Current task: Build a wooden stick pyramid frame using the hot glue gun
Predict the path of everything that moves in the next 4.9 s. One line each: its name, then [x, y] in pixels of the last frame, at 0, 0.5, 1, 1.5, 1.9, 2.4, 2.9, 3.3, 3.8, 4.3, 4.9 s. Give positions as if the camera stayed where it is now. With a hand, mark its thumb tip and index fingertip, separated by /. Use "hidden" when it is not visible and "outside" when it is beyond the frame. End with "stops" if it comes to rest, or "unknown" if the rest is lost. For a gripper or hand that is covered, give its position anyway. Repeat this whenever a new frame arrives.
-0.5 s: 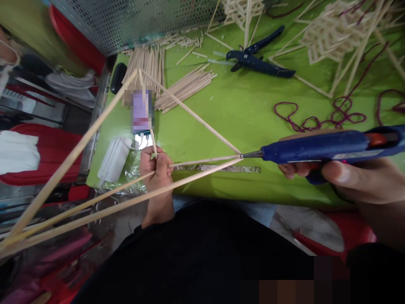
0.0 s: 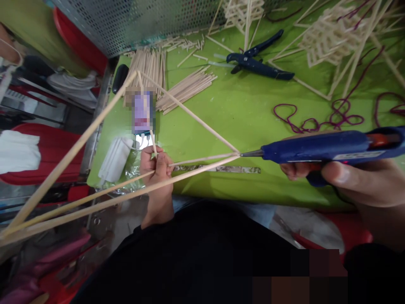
wooden stick pyramid frame: [133, 159] [127, 155] [122, 130] [162, 104] [162, 96] [179, 100] [170, 102] [180, 127] [159, 117] [163, 118] [167, 114]
blue hot glue gun: [332, 148] [321, 143] [344, 107] [344, 106] [338, 111] [332, 114] [325, 114] [322, 119] [344, 127] [338, 136] [332, 132]
left hand: [165, 153]/[162, 152] [161, 154]/[162, 152] [176, 167]/[161, 163] [156, 161]/[167, 160] [121, 151]/[135, 137] [189, 162]/[192, 166] [188, 153]/[188, 141] [187, 152]/[189, 144] [176, 147]/[178, 142] [178, 148]/[180, 143] [180, 148]/[182, 145]
right hand: [322, 169]/[300, 172] [305, 155]/[296, 160] [330, 114]/[306, 140] [323, 112]/[305, 138] [324, 120]/[304, 142] [321, 125]/[306, 142] [314, 120]/[290, 135] [322, 125]/[286, 137] [348, 143]/[292, 158] [351, 149]/[305, 171] [338, 142]/[314, 166]

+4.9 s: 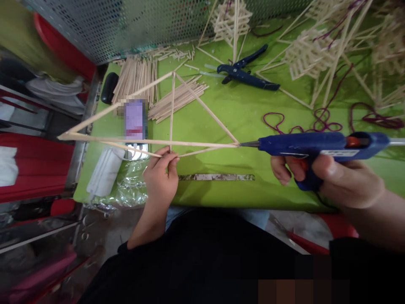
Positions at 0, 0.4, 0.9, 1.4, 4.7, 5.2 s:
wooden stick pyramid frame: [161, 124] [161, 125] [162, 125] [162, 125] [158, 102] [163, 100]
blue hot glue gun: [318, 147] [319, 147] [319, 146] [320, 147] [241, 129] [241, 129]

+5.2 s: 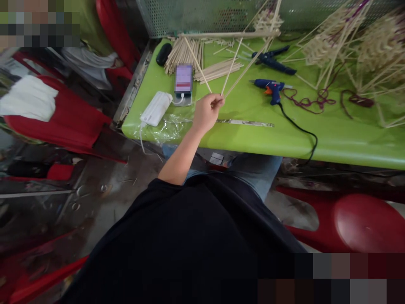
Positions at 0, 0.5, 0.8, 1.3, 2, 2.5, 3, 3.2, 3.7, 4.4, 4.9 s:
wooden stick pyramid frame: [223, 54] [226, 59] [224, 58] [223, 55] [229, 56] [224, 52] [233, 47] [233, 52] [236, 49] [187, 35] [182, 42]
left hand: [221, 104]/[224, 104] [221, 105]/[222, 105] [219, 104]/[221, 104] [222, 101]/[221, 103] [225, 103]/[224, 104] [222, 100]/[221, 102] [225, 99]/[221, 104] [227, 99]/[223, 105] [228, 100]/[226, 101] [170, 43]/[169, 50] [168, 54]/[167, 57]

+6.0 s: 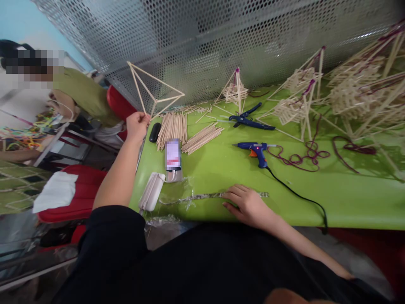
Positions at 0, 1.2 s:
wooden stick pyramid frame: [154, 93] [142, 88]
left hand: [149, 117]/[149, 117] [158, 111]/[155, 114]

